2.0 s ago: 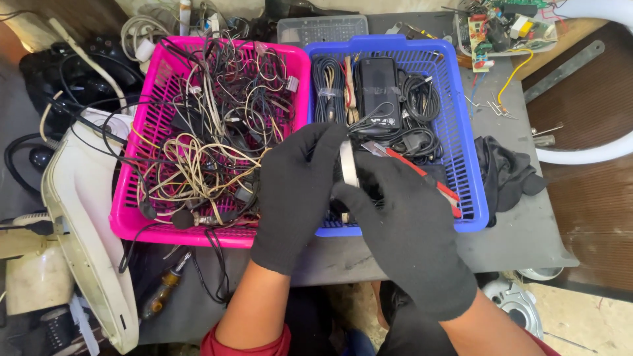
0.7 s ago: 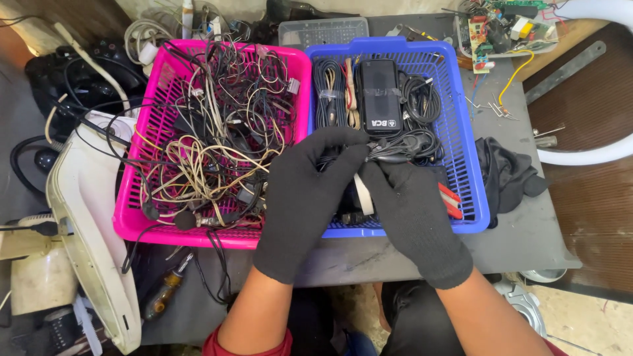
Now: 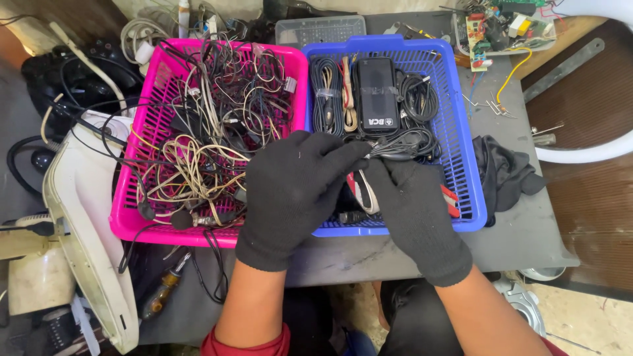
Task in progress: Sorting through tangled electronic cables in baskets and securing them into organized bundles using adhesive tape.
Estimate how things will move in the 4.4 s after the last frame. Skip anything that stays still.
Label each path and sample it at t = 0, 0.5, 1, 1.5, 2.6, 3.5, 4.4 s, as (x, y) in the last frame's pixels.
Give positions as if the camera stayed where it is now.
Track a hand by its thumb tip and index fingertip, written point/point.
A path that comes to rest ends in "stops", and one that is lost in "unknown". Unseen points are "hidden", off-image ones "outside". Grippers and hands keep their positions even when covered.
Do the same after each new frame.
roll of clear adhesive tape: (364, 191) (365, 191) (365, 191) (366, 186) (351, 157) hidden hidden
thin black cable bundle: (376, 148) (377, 144) (376, 144) (372, 139) (358, 140) (369, 141) (362, 143)
left hand: (352, 163)/(367, 144) (352, 173)/(370, 132) (351, 166)/(365, 140) (350, 171)/(356, 135) (340, 146)/(351, 141) (355, 152)/(357, 145) (344, 147)/(354, 148)
right hand: (370, 160)/(394, 195) (369, 160)/(378, 190) (371, 158)/(380, 190) (368, 153)/(376, 186) (352, 162)/(366, 188) (362, 159)/(376, 187) (351, 167)/(363, 180)

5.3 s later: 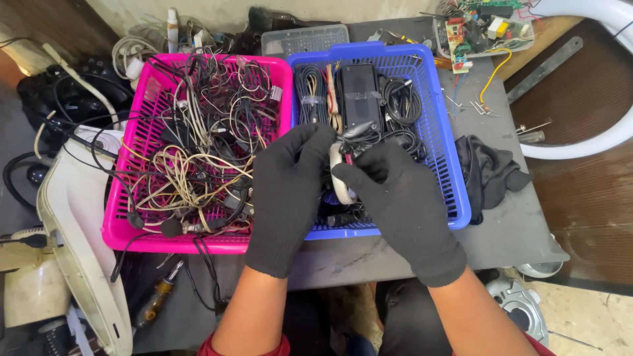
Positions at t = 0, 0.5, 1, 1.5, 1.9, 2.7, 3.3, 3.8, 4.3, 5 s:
roll of clear adhesive tape: (341, 176) (331, 178) (330, 189) (336, 174) (345, 187) (333, 171) (328, 169) (320, 171) (334, 182) (330, 190)
thin black cable bundle: (351, 138) (345, 140) (339, 141) (329, 136) (361, 143) (337, 124) (336, 124) (334, 123) (342, 134) (345, 145)
red utility knife: (432, 197) (432, 197) (432, 197) (432, 197) (432, 197) (384, 168) (396, 161) (426, 178) (384, 169) (387, 163)
left hand: (333, 132)/(338, 153) (330, 141)/(330, 133) (328, 141)/(337, 144) (342, 137)/(343, 119) (347, 156)/(344, 148) (323, 138)/(328, 143) (322, 134)/(324, 139) (321, 133)/(321, 145) (332, 141)/(333, 140) (344, 154)/(337, 151)
right hand: (341, 160)/(358, 162) (350, 156)/(323, 122) (346, 145)/(354, 159) (364, 133)/(367, 148) (349, 146)/(351, 135) (377, 194)/(401, 177) (377, 174)/(406, 188) (426, 191)/(410, 165) (376, 187)/(372, 152) (376, 175)/(372, 160)

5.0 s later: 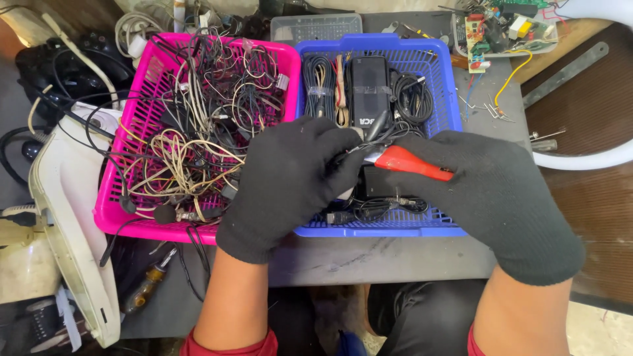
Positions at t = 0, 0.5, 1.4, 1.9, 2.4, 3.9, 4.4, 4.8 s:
roll of clear adhesive tape: (346, 188) hidden hidden (382, 196) stops
thin black cable bundle: (364, 141) (371, 138) (361, 131) (357, 124) (362, 127) (370, 131) (360, 143) (358, 151)
red utility knife: (409, 163) (415, 166) (437, 155) (453, 138) (500, 183) stops
left hand: (363, 151)/(355, 147) (366, 157)/(359, 140) (351, 141)/(350, 137) (348, 134)/(349, 137) (348, 133)/(352, 142) (352, 135)/(356, 142) (360, 133)/(359, 145) (364, 139)/(353, 163)
right hand: (392, 175)/(389, 159) (387, 180)/(394, 152) (423, 175)/(410, 149) (439, 148)/(441, 135) (412, 140)/(414, 112) (435, 119)/(424, 158) (375, 147)/(368, 108) (373, 153)/(373, 141)

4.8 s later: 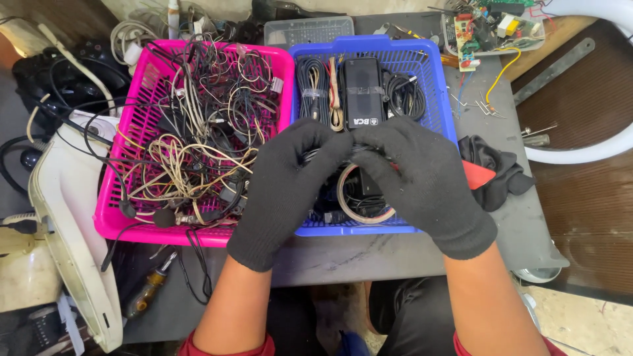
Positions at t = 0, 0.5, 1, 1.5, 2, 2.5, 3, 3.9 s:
thin black cable bundle: (341, 150) (345, 139) (357, 123) (357, 139) (364, 145) (345, 121) (347, 145) (331, 128)
left hand: (346, 138)/(337, 162) (325, 152)/(340, 96) (359, 138)/(344, 112) (353, 144)/(343, 113) (359, 155)/(355, 103) (351, 139)/(349, 102) (335, 134)/(320, 102) (327, 126)/(302, 103)
right hand: (356, 152)/(356, 140) (380, 139)/(364, 138) (377, 133)/(369, 117) (368, 141)/(377, 184) (380, 174)/(365, 170) (358, 161)/(366, 112) (379, 171)/(360, 147) (335, 177)/(352, 125)

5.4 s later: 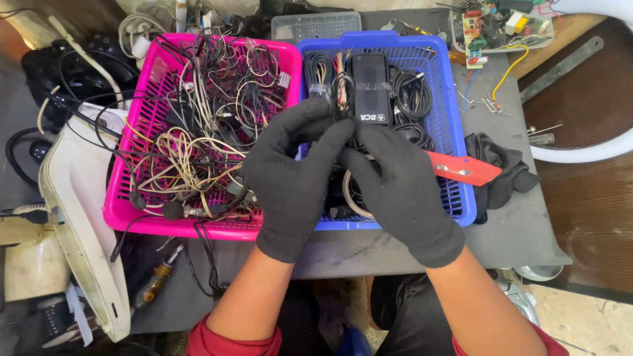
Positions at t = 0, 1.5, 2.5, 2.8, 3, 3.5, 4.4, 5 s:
thin black cable bundle: (346, 114) (390, 139) (407, 90) (410, 81) (419, 81) stops
red utility knife: (450, 167) (450, 167) (450, 167) (450, 167) (450, 167) (450, 167) (469, 134) (466, 136)
left hand: (341, 123)/(324, 104) (354, 146)/(370, 123) (355, 133)/(344, 123) (354, 132)/(340, 129) (355, 129)/(347, 134) (359, 132)/(351, 135) (352, 129)/(346, 96) (362, 139)/(341, 92)
right hand: (347, 150)/(343, 131) (403, 146)/(393, 133) (429, 72)/(435, 79) (414, 72)/(428, 77) (439, 83)/(435, 67) (434, 92)/(429, 86) (467, 156)/(462, 147) (467, 125)/(452, 132)

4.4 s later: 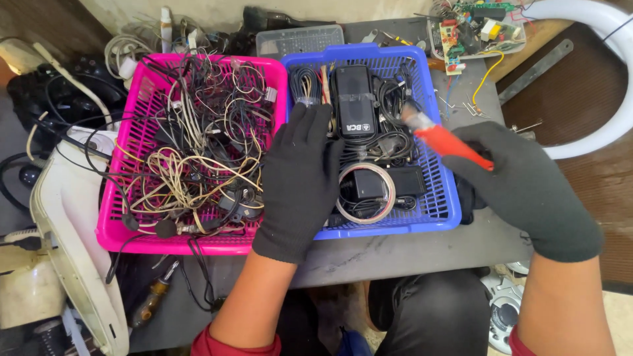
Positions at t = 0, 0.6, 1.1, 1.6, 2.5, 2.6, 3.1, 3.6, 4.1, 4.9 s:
red utility knife: (447, 143) (448, 142) (443, 154) (436, 169) stops
off-white cable: (190, 119) (190, 119) (190, 119) (190, 119) (154, 136) (153, 143) (218, 110) (255, 123) (312, 116) (274, 122)
left hand: (338, 140)/(330, 109) (348, 149)/(326, 105) (353, 154)/(335, 115) (282, 147)/(292, 107) (96, 138)/(123, 143) (98, 160)/(140, 163) (271, 149)/(254, 146) (307, 188)/(320, 167) (258, 139)/(260, 117) (299, 156)/(260, 116)
right hand: (450, 161)/(445, 152) (449, 130)/(437, 136) (429, 160)/(423, 133) (341, 152)/(330, 116) (314, 173)/(303, 141) (314, 178)/(303, 145) (325, 167)/(327, 118) (308, 152)/(293, 147) (399, 129)/(377, 130) (301, 158)/(309, 121)

